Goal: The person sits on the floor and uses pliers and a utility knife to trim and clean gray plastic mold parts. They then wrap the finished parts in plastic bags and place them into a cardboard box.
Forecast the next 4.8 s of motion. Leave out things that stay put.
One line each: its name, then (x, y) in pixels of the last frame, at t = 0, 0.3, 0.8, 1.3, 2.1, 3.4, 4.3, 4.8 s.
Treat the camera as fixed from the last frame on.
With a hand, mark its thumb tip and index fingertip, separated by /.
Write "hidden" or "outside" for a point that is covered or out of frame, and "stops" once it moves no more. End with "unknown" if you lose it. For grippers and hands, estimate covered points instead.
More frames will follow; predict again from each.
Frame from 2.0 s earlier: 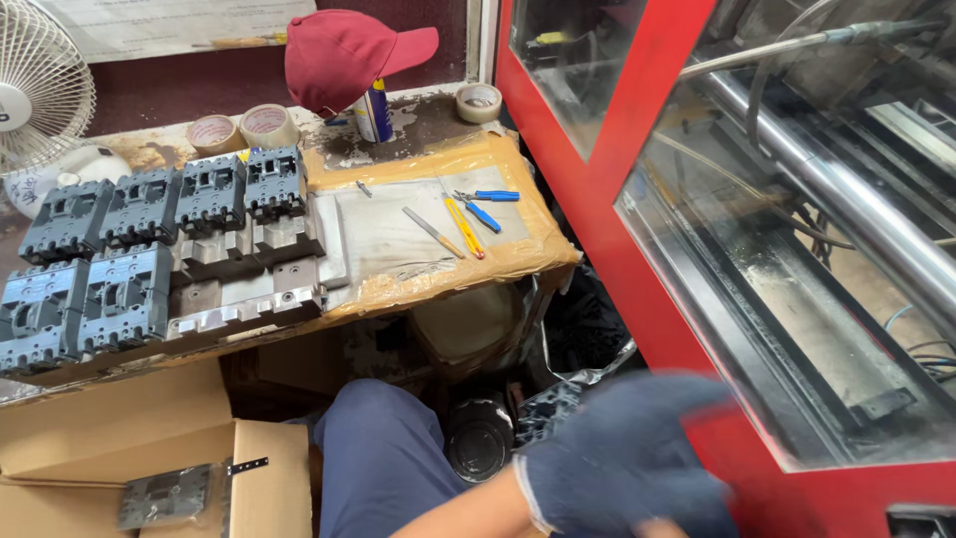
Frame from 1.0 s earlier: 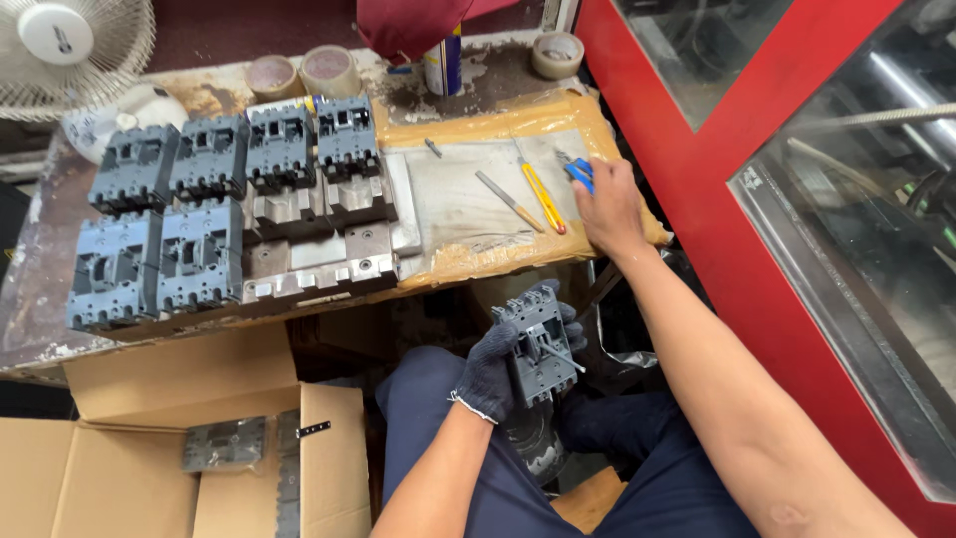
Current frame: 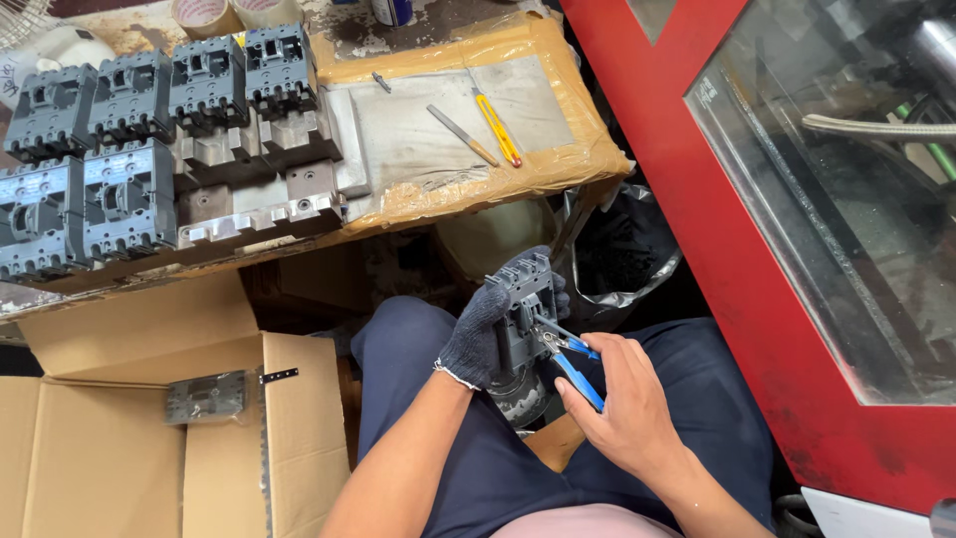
gray plastic molded housing: (524, 306) (531, 306) (545, 302) (587, 389) (522, 317) (530, 303) (521, 289) (473, 143)
blue-handled cutting pliers: (572, 359) (582, 358) (590, 357) (612, 319) (579, 367) (624, 332) (544, 97) (544, 97)
metal file with tan handle: (463, 136) (463, 136) (463, 136) (463, 136) (463, 136) (463, 136) (467, 122) (597, 276)
left hand: (499, 293)/(543, 254) (522, 305)/(554, 259) (552, 301)/(560, 263) (545, 338)/(562, 343) (504, 292)/(545, 289) (514, 272)/(513, 239) (529, 287)/(526, 280) (480, 153)/(479, 124)
right hand: (562, 383)/(584, 339) (571, 380)/(595, 339) (589, 371)/(595, 342) (626, 312)/(608, 317) (566, 388)/(581, 346) (621, 321)/(612, 313) (484, 144)/(480, 128) (602, 275)/(585, 281)

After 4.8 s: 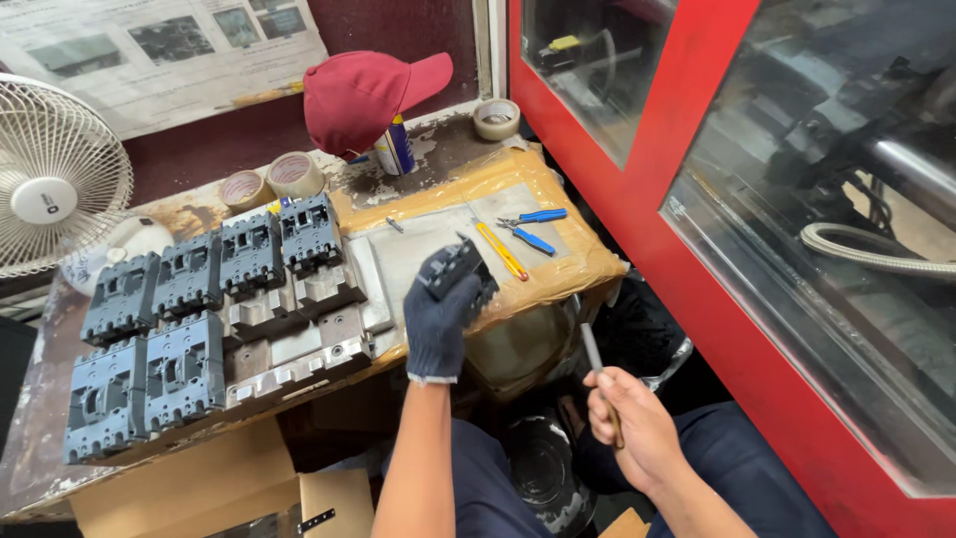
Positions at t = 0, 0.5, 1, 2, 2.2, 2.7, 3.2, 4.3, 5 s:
gray plastic molded housing: (463, 275) (490, 263) (483, 260) (632, 408) (581, 351) (471, 260) (473, 255) (560, 414) (527, 374)
metal file with tan handle: (600, 380) (520, 325) (508, 312) (642, 334) (685, 313) (543, 340) (489, 298) (554, 345) (446, 281)
yellow utility knife: (502, 250) (502, 250) (502, 250) (502, 250) (502, 250) (502, 250) (502, 250) (502, 250) (475, 249)
left hand: (470, 284)/(466, 258) (503, 274)/(500, 250) (495, 278)/(492, 252) (647, 439)/(608, 358) (599, 380)/(573, 322) (478, 270)/(471, 242) (475, 258)/(469, 239) (569, 417)/(557, 396) (541, 384)/(498, 351)
right hand: (605, 377)/(591, 384) (526, 328)/(522, 346) (512, 315)/(511, 334) (647, 351)/(637, 357) (686, 330)/(671, 334) (556, 339)/(550, 361) (489, 289)/(488, 304) (557, 360)/(554, 361) (486, 270)/(483, 244)

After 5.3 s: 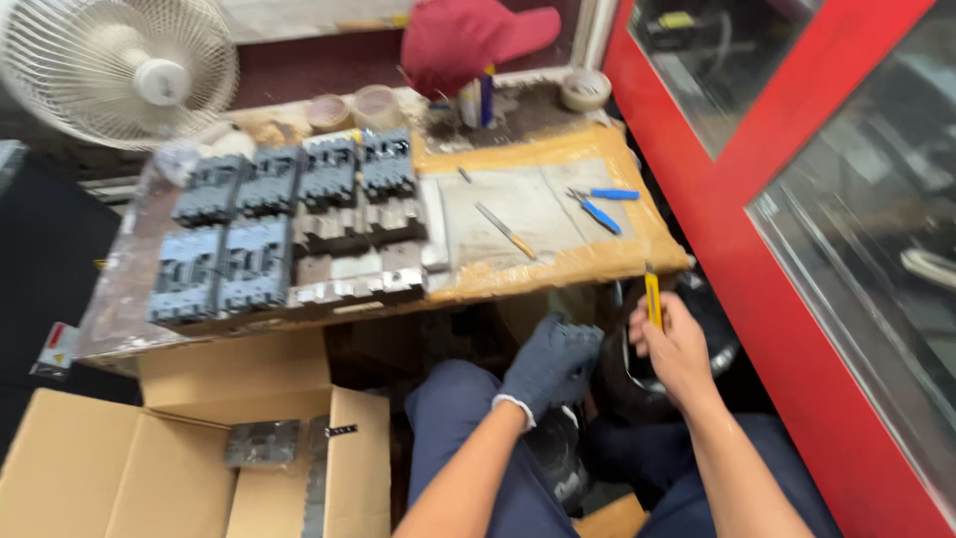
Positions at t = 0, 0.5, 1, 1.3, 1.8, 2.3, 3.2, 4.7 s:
gray plastic molded housing: (580, 347) (638, 405) (622, 389) (578, 374) (585, 367) (581, 367) (572, 353) (560, 358)
yellow utility knife: (653, 302) (701, 393) (675, 423) (651, 422) (616, 417) (613, 417) (609, 430) (621, 389)
left hand: (589, 366)/(599, 344) (631, 358)/(651, 360) (593, 349)/(626, 365) (564, 352)/(584, 350) (573, 345)/(597, 347) (570, 345)/(593, 347) (562, 345)/(574, 320) (532, 334)/(554, 324)
right hand: (642, 318)/(637, 304) (690, 399)/(676, 395) (654, 432)/(663, 418) (634, 432)/(640, 414) (615, 424)/(615, 420) (610, 425)/(609, 424) (599, 437)/(600, 428) (618, 402)/(619, 383)

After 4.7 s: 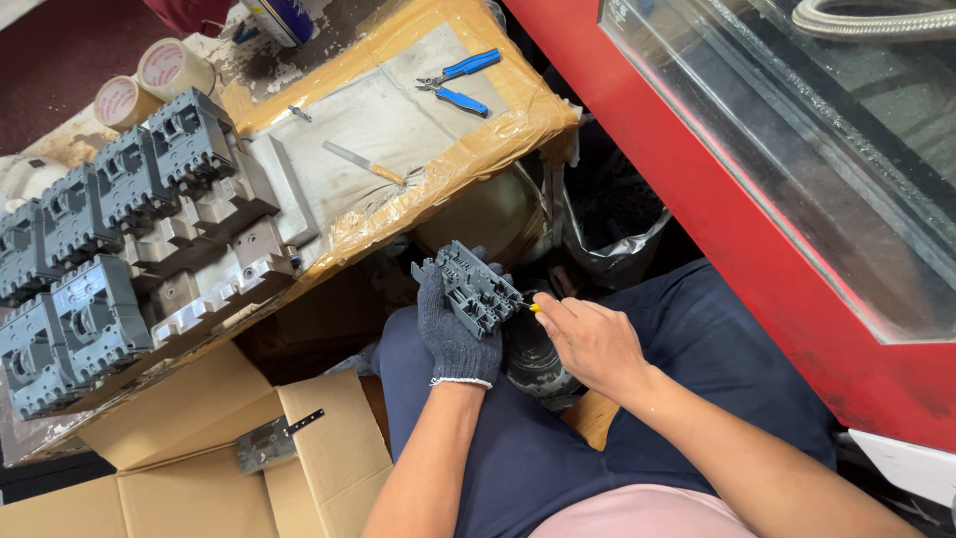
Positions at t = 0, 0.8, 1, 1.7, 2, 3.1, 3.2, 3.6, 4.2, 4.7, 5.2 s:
gray plastic molded housing: (471, 288) (469, 293) (465, 296) (493, 291) (501, 302) (497, 286) (497, 285) (494, 281) (484, 283) stops
yellow utility knife: (535, 308) (533, 315) (535, 316) (565, 313) (571, 302) (531, 334) (528, 344) (551, 325) (545, 307) (555, 303) (541, 318)
left hand: (429, 273)/(457, 251) (424, 278)/(452, 256) (419, 284)/(449, 258) (447, 281)/(483, 234) (424, 280)/(508, 247) (470, 269)/(503, 248) (471, 269)/(501, 248) (462, 264)/(498, 246) (461, 272)/(495, 253) stops
right hand: (540, 319)/(538, 298) (537, 325)/(537, 312) (540, 324)/(537, 319) (539, 331)/(543, 298) (546, 333)/(542, 298) (537, 339)/(541, 338) (534, 345)/(542, 356) (551, 335)/(548, 320) (553, 321)/(540, 301) (554, 309)/(541, 294) (542, 323)/(541, 319)

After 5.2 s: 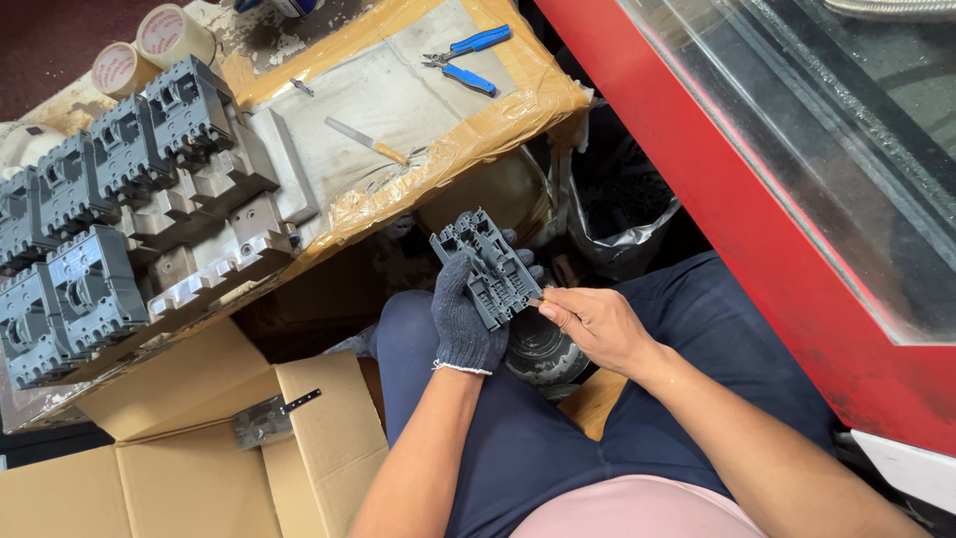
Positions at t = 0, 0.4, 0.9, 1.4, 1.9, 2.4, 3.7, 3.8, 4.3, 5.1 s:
gray plastic molded housing: (487, 267) (489, 269) (488, 270) (482, 267) (488, 266) (488, 265) (501, 275) (497, 273) (562, 260) (143, 205)
yellow utility knife: (542, 303) (543, 305) (541, 307) (522, 359) (543, 306) (553, 320) (580, 300) (581, 297) (618, 272) (565, 292)
left hand: (459, 259)/(495, 233) (462, 261)/(498, 234) (462, 261)/(495, 233) (461, 257)/(496, 238) (465, 252)/(503, 237) (464, 253)/(500, 234) (475, 283)/(498, 212) (470, 283)/(495, 211) (515, 252)/(526, 243) (118, 211)/(50, 201)
right hand: (543, 308)/(542, 304) (543, 308)/(552, 315) (542, 311)/(552, 314) (522, 359)/(528, 360) (543, 311)/(538, 312) (531, 330)/(538, 328) (554, 315)/(555, 289) (555, 310)/(556, 280) (578, 286)/(590, 265) (554, 301)/(541, 289)

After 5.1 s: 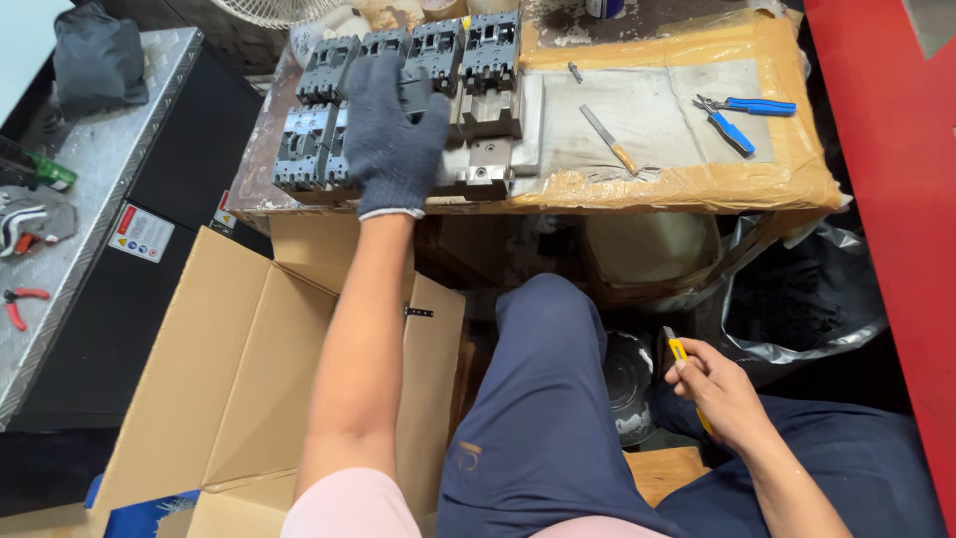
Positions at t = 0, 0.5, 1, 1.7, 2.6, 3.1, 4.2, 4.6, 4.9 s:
gray plastic molded housing: (414, 102) (424, 126) (439, 145) (409, 137) (388, 203) stops
gray plastic molded housing: (490, 48) (490, 48) (490, 48) (490, 48) (467, 54) (707, 258) (659, 290) (574, 310) (583, 321)
yellow utility knife: (684, 363) (682, 360) (688, 362) (669, 153) (667, 170) stops
left hand: (432, 95)/(395, 64) (448, 115)/(414, 91) (462, 118)/(432, 91) (444, 90)/(428, 86) (501, 32)/(485, 28) (597, 243)/(597, 238) (630, 300)/(637, 302) (618, 319)/(622, 320) (625, 327)/(626, 324)
right hand: (681, 363)/(670, 346) (678, 367)/(673, 344) (688, 373)/(688, 347) (695, 178)/(680, 173) (669, 357)/(672, 340) (708, 359)/(710, 341) (675, 445)/(672, 435) (681, 331)/(687, 334) (617, 248)/(619, 237)

